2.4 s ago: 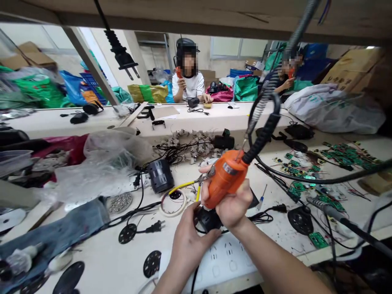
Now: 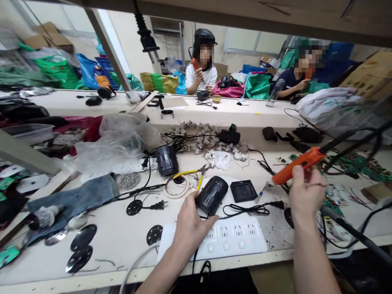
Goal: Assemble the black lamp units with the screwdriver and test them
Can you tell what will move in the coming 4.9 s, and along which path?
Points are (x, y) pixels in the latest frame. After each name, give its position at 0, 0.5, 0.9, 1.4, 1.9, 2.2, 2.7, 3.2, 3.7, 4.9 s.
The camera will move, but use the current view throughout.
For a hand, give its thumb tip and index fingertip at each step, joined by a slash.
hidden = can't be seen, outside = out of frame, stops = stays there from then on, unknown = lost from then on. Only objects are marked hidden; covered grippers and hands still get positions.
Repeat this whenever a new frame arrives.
orange electric screwdriver: (299, 166) (295, 158) stops
black lamp housing with power cord: (210, 201) (211, 202) (211, 199) (210, 198) (211, 200) (211, 199) (211, 198) (211, 198) (209, 198) (209, 222)
curved black lamp cover: (212, 194) (212, 195) (213, 193) (212, 193) (213, 194) (212, 193) (238, 161) (237, 165) stops
small motor with white mount: hidden hidden hidden hidden hidden hidden (211, 196) (211, 197) (210, 197) (209, 222)
left hand: (212, 214)/(198, 193) (207, 217)/(200, 195) (210, 217)/(200, 193) (209, 216)/(198, 193) (210, 216)/(199, 194) (210, 216)/(199, 195) (212, 214)/(197, 196) (213, 214)/(198, 195) (213, 212)/(199, 193) (215, 258)/(194, 215)
right hand: (295, 168)/(299, 169) (207, 214)/(215, 179) (207, 210)/(214, 177) (206, 211)/(213, 177) (209, 210)/(215, 179) (209, 209)/(216, 178) (231, 168)/(246, 150) (232, 171)/(241, 156) (226, 197)/(217, 197) outside/(213, 268)

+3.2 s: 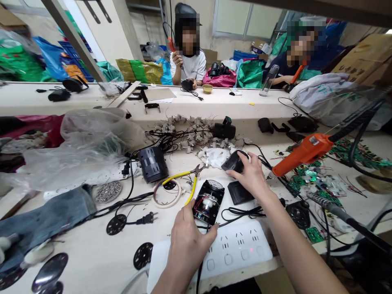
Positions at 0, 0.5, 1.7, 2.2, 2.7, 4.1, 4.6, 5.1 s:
black lamp housing with power cord: (208, 203) (206, 205) (208, 243) (205, 266) (202, 267) (197, 278) outside outside
small motor with white mount: (208, 202) (207, 203) (207, 243) (204, 266) (201, 269) (193, 280) outside outside
small green circuit board: hidden hidden (194, 270) outside outside outside outside outside
left hand: (211, 222)/(193, 201) (211, 220)/(194, 199) outside/(188, 233) outside/(183, 245) outside/(180, 247) outside/(170, 246) outside/(191, 278) outside
right hand: (229, 170)/(238, 153) (225, 204)/(215, 203) outside/(214, 275) outside/(174, 280) outside/(198, 288) outside outside (304, 269)/(291, 255)

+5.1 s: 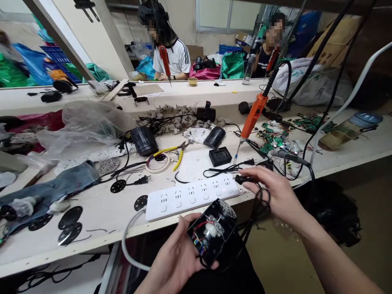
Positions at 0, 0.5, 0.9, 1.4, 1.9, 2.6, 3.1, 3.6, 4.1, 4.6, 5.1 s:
black lamp housing with power cord: (211, 232) (231, 242) (244, 239) (244, 238) (243, 235) (243, 235) (242, 232) (239, 251) (185, 175) (188, 161) (184, 159)
small motor with white mount: (212, 229) (233, 236) (244, 235) (244, 235) (242, 233) (242, 232) (241, 230) (239, 243) (186, 176) (189, 164) (185, 166)
small green circuit board: (199, 244) hidden hidden hidden hidden hidden hidden hidden (177, 189) (184, 175) (178, 173)
left hand: (187, 216)/(203, 217) (221, 226)/(226, 219) (235, 226)/(244, 231) (234, 227)/(244, 236) (234, 225)/(240, 233) (234, 226)/(239, 233) (233, 225)/(237, 230) (228, 234)/(234, 235) (173, 175)/(178, 167) (180, 160)/(185, 158) (174, 174)/(178, 158)
right hand: (246, 182)/(239, 177) (237, 176)/(226, 178) (234, 177)/(226, 179) (231, 181)/(223, 182) (232, 180)/(225, 184) (232, 180)/(224, 183) (229, 180)/(227, 180) (231, 180)/(228, 180) (253, 154)/(251, 155) (236, 162)/(233, 159) (202, 166)/(198, 169)

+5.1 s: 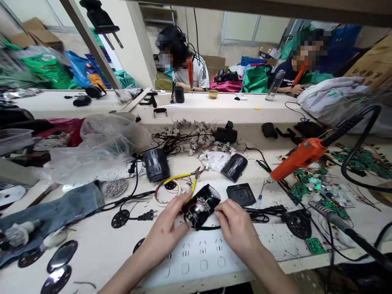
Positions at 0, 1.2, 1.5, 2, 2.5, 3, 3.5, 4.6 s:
orange electric screwdriver: (298, 158) (298, 158) (298, 158) (298, 158) (322, 158) (321, 166) (329, 172) (288, 162)
black lamp housing with power cord: (201, 206) (201, 198) (200, 193) stops
small motor with white mount: (200, 208) (244, 194) (243, 195) (242, 194) (239, 195) (240, 194) (240, 192) (243, 196)
small green circuit board: (191, 217) (220, 196) stops
left hand: (186, 219)/(192, 194) (204, 212)/(195, 184) (240, 204)/(241, 181) (245, 204)/(243, 185) (239, 205)/(240, 188) (264, 191)/(270, 187) (239, 178)/(252, 170) (240, 203)/(242, 191)
right hand: (220, 210)/(215, 215) (256, 201)/(250, 201) (254, 205)/(247, 205) (281, 164)/(300, 153) (331, 173)/(294, 141) (359, 186)/(299, 148) (388, 187)/(303, 155) (327, 163)/(264, 155)

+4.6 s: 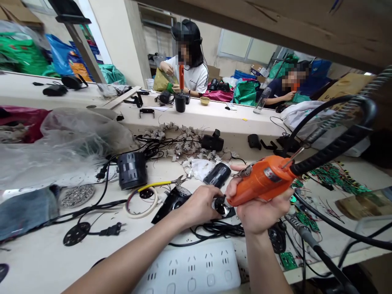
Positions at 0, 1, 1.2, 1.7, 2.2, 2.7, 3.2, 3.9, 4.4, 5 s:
orange electric screwdriver: (262, 180) (251, 182) (254, 181) (257, 182) (264, 186) (322, 222) (284, 240) (327, 227) (302, 204) (292, 198)
black perforated pattern disc: (221, 205) (222, 207) (223, 206) (224, 207) (224, 206) (194, 198) (111, 268) (122, 271) (147, 261) (147, 261)
left hand: (219, 216)/(223, 204) (216, 214)/(222, 208) (217, 213)/(224, 207) (220, 217)/(224, 208) (227, 218)/(226, 206) (200, 211)/(200, 186) (119, 281)/(127, 245) (117, 284)/(134, 252) (181, 219)/(184, 202) (223, 216)/(227, 205)
right hand: (296, 185)/(242, 171) (283, 188)/(233, 179) (289, 188)/(239, 174) (292, 192)/(240, 176) (303, 195)/(246, 176) outside/(291, 198) (375, 293)/(267, 211) outside/(307, 205) (338, 215)/(271, 188) (329, 209)/(264, 183)

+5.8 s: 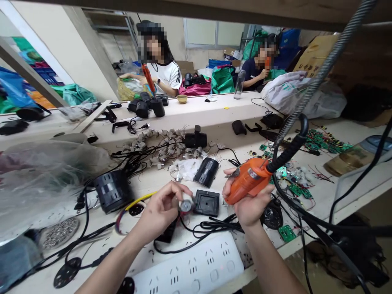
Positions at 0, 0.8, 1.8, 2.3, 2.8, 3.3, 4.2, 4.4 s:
orange electric screwdriver: (248, 180) (254, 180) (248, 180) (242, 178) (245, 179) (250, 180) (228, 179) (226, 180)
small motor with white mount: (186, 204) (209, 201) stops
small green circuit board: hidden (198, 217) hidden hidden (186, 231) hidden hidden hidden
left hand: (184, 209)/(179, 203) (208, 203)/(213, 194) (196, 210)/(206, 192) (198, 210)/(209, 196) (208, 204)/(210, 196) (209, 206)/(213, 199) (204, 205)/(209, 205) (205, 207)/(209, 204)
right hand: (276, 185)/(228, 174) (281, 183)/(232, 174) (275, 182)/(228, 174) (265, 177)/(222, 172) (270, 179)/(224, 173) (279, 180)/(226, 173) (251, 177)/(212, 181) (241, 178)/(210, 182)

